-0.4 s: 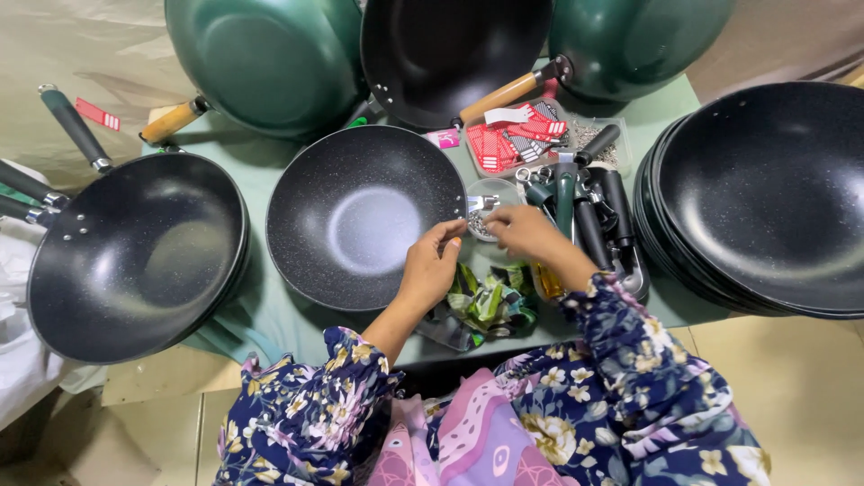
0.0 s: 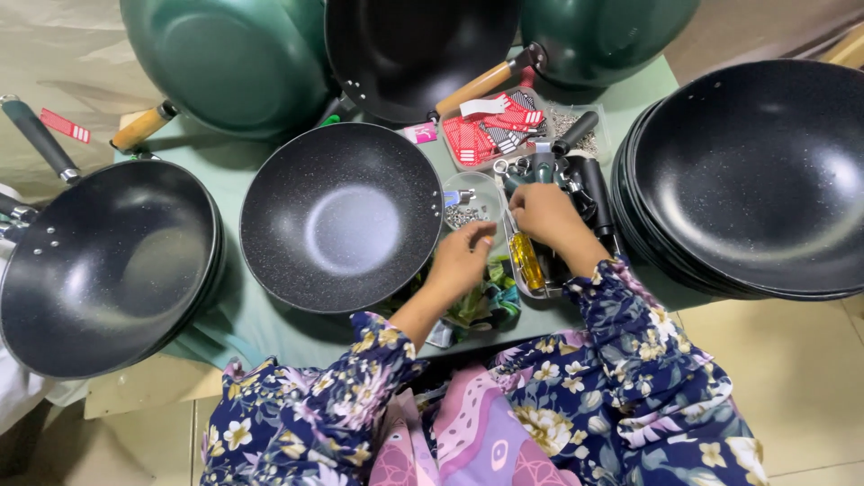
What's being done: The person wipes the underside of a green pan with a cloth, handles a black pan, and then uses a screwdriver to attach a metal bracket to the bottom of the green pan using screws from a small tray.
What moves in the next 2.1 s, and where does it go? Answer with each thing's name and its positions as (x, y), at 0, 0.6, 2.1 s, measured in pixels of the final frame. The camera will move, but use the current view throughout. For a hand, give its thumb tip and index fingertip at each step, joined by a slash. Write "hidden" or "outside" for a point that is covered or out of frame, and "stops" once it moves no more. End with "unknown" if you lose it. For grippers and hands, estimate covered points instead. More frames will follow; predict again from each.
yellow-handled screwdriver: (521, 248) hidden (344, 236)
left hand: (489, 240)/(499, 227) (507, 250)/(505, 230) (359, 257)/(357, 245)
right hand: (512, 212)/(511, 209) (513, 230)/(521, 207) (433, 209)/(436, 195)

